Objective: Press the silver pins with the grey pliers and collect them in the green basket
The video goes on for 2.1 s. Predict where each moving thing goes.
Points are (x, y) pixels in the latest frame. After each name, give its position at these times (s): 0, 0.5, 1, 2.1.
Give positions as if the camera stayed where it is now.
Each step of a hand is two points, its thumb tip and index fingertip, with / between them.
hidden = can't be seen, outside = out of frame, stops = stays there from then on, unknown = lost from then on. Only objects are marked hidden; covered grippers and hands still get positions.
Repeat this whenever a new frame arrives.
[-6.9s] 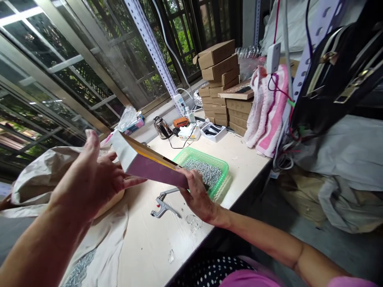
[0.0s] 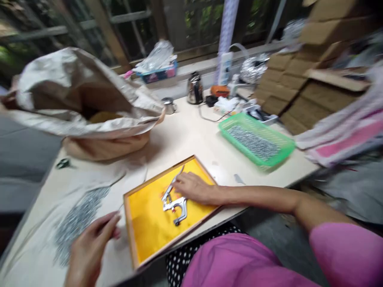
silver pin: (120, 208) (170, 218) (172, 219) (172, 221)
left hand: (125, 214)/(119, 217) (172, 215)/(171, 220) (175, 214)/(172, 220) (172, 216)/(168, 218)
right hand: (173, 191)/(173, 188) (178, 179)/(172, 178) (189, 197)/(191, 200) (188, 202)/(181, 184)

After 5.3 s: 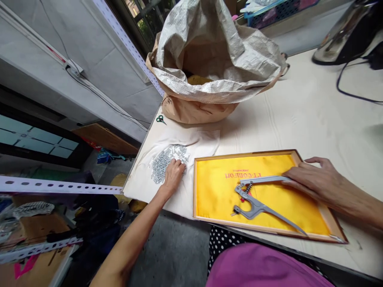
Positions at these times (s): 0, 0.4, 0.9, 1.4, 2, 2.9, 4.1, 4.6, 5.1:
grey pliers: hidden (252, 195) (243, 186) (242, 188) (244, 195) (241, 186) (245, 200) (243, 197) (243, 197)
silver pin: hidden (206, 175) (231, 193) (230, 197) (231, 202) hidden hidden hidden hidden
left hand: (183, 167)/(183, 170) (205, 175)/(203, 175) (231, 192)/(228, 194) (230, 196)/(227, 199) (231, 200)/(229, 204) (240, 191)/(241, 174) (182, 163)/(183, 166) (185, 162)/(187, 162) (232, 205)/(229, 204)

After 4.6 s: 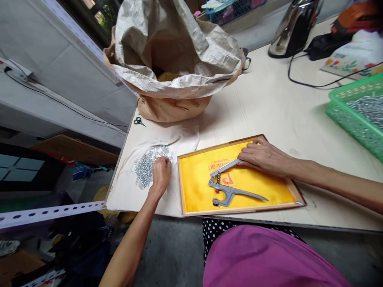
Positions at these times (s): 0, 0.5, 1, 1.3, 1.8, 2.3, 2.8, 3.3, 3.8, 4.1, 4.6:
left hand: (169, 163)/(171, 162) (216, 195)/(214, 196) (217, 197)/(214, 198) (219, 197)/(214, 203) (218, 200)/(214, 204) (217, 199)/(213, 204) (228, 191)/(226, 169) (230, 184)/(224, 167) (229, 157)/(232, 165) (187, 149)/(191, 153) (169, 153)/(172, 155)
right hand: (239, 163)/(244, 163) (237, 161)/(244, 160) (238, 160)/(242, 160) (238, 159)/(239, 159) (236, 192)/(225, 161) (242, 197)/(231, 167) (240, 185)/(227, 170) (232, 185)/(230, 170) (250, 187)/(253, 187) (260, 185)/(254, 190) (259, 184)/(253, 186)

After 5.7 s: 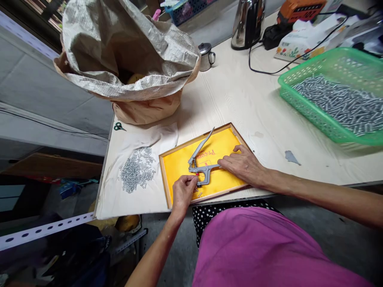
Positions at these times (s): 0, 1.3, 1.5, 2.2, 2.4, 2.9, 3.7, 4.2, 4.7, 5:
grey pliers: (202, 166) (206, 167) (208, 164) (202, 169) (202, 171) (214, 150) (193, 175) (188, 171) (188, 171) (197, 171)
silver pin: hidden hidden hidden hidden hidden hidden (151, 172) (143, 177) (153, 187) (186, 185)
left hand: (197, 177)/(197, 180) (212, 172)/(204, 153) (211, 167)/(208, 153) (200, 154)/(201, 153) (197, 151)/(199, 148) (177, 176)/(182, 176) (151, 172)/(153, 174) (143, 178)/(147, 178) (152, 186)/(154, 184) (188, 185)/(188, 188)
right hand: (223, 163)/(224, 165) (212, 169)/(205, 148) (216, 166)/(214, 153) (216, 165)/(217, 168) (218, 169)/(220, 174) (235, 161)/(231, 158) (187, 170)/(185, 169) (145, 178)/(140, 177) (168, 176)/(167, 176) (212, 175)/(210, 172)

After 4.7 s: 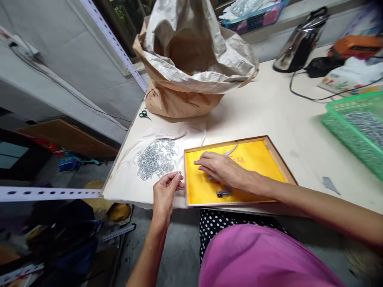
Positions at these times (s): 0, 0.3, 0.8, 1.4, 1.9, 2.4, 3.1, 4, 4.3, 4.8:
grey pliers: (224, 182) (224, 173) (227, 173) (226, 176) (226, 176) (237, 168) (234, 178) (228, 171) (226, 167) (225, 168)
silver pin: (181, 176) (214, 184) (219, 186) (220, 192) (220, 189) hidden hidden hidden hidden hidden
left hand: (183, 174)/(181, 175) (218, 184)/(214, 187) (224, 185)/(217, 189) (221, 190)/(215, 200) (222, 186)/(217, 184) (234, 172)/(233, 158) (233, 159)/(233, 158) (176, 163)/(177, 164) (213, 174)/(209, 177) (216, 178)/(214, 182)
right hand: (201, 169)/(196, 169) (241, 181)/(238, 177) (243, 176)/(241, 180) (238, 182)/(227, 156) (237, 179)/(234, 162) (247, 165)/(238, 162) (249, 178)/(246, 172) (252, 176)/(249, 181) (249, 172)/(244, 174) (245, 171)/(242, 175)

